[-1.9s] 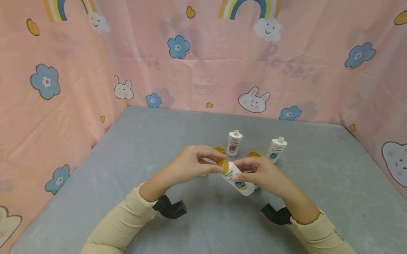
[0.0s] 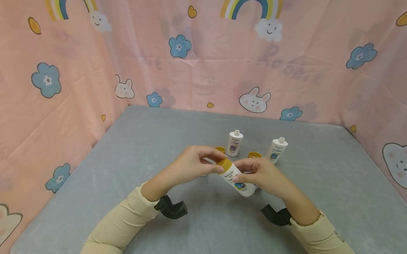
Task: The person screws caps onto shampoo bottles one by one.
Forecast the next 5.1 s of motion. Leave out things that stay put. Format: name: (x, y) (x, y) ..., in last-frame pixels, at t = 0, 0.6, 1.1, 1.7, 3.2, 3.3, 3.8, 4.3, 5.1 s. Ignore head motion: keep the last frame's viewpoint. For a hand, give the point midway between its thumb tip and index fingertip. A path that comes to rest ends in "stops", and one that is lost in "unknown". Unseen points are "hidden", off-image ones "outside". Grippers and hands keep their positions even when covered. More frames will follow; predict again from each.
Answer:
white shampoo bottle with teal label: (238, 180) (239, 181) (239, 183) (240, 188) (241, 177) (241, 177) (244, 176) (243, 177) (242, 179)
yellow bottle cap: (225, 165) (225, 165) (225, 165) (227, 168) (227, 159) stops
left hand: (231, 165) (231, 164) (230, 163) (232, 165) (232, 158) stops

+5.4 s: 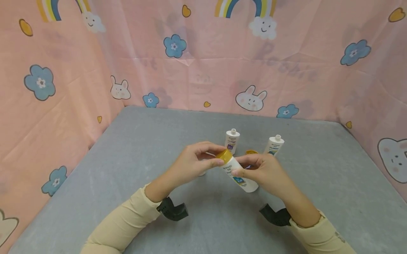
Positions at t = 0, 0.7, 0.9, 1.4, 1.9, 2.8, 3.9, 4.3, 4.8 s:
white shampoo bottle with teal label: (240, 176) (239, 179) (238, 180) (237, 180) (236, 174) (224, 148) (187, 130) (182, 134) (182, 136)
yellow bottle cap: (225, 157) (225, 159) (225, 159) (226, 161) (225, 154) (219, 131) (185, 116) (180, 121) (181, 123)
left hand: (230, 156) (230, 158) (230, 159) (230, 159) (231, 155) (224, 134) (192, 117) (187, 121) (187, 124)
right hand: (236, 167) (236, 168) (235, 168) (236, 169) (236, 163) (240, 149) (250, 149) (251, 149) (253, 145)

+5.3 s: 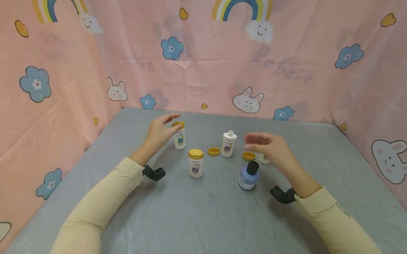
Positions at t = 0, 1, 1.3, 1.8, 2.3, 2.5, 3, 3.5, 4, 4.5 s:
white shampoo bottle with purple label: (229, 144) (229, 144) (229, 144) (229, 144) (229, 144) (229, 143) (229, 144) (233, 138) (234, 136) (229, 149)
yellow bottle cap: (214, 152) (214, 152) (214, 152) (214, 152) (214, 151) (214, 151) (214, 152) (207, 139) (203, 129) (204, 133)
left hand: (188, 122) (215, 143) (217, 147) (218, 150) (219, 151) (218, 151) (218, 150) (214, 139) (209, 128) (212, 132)
right hand: (249, 140) (239, 140) (239, 141) (238, 141) (236, 141) (235, 141) (237, 141) (240, 134) (240, 132) (235, 143)

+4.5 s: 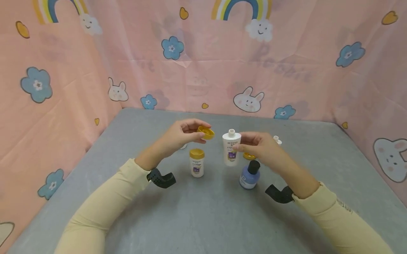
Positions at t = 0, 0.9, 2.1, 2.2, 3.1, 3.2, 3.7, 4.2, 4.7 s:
white shampoo bottle with purple label: (231, 148) (235, 171) (236, 180) (236, 180) (238, 179) (237, 178) (238, 181) stops
yellow bottle cap: (205, 133) (215, 148) (223, 163) stops
left hand: (213, 132) (222, 147) (228, 161) (228, 162) (227, 152) (228, 155) (232, 161) stops
right hand: (236, 142) (236, 161) (233, 171) (233, 171) (235, 168) (235, 168) (235, 170) stops

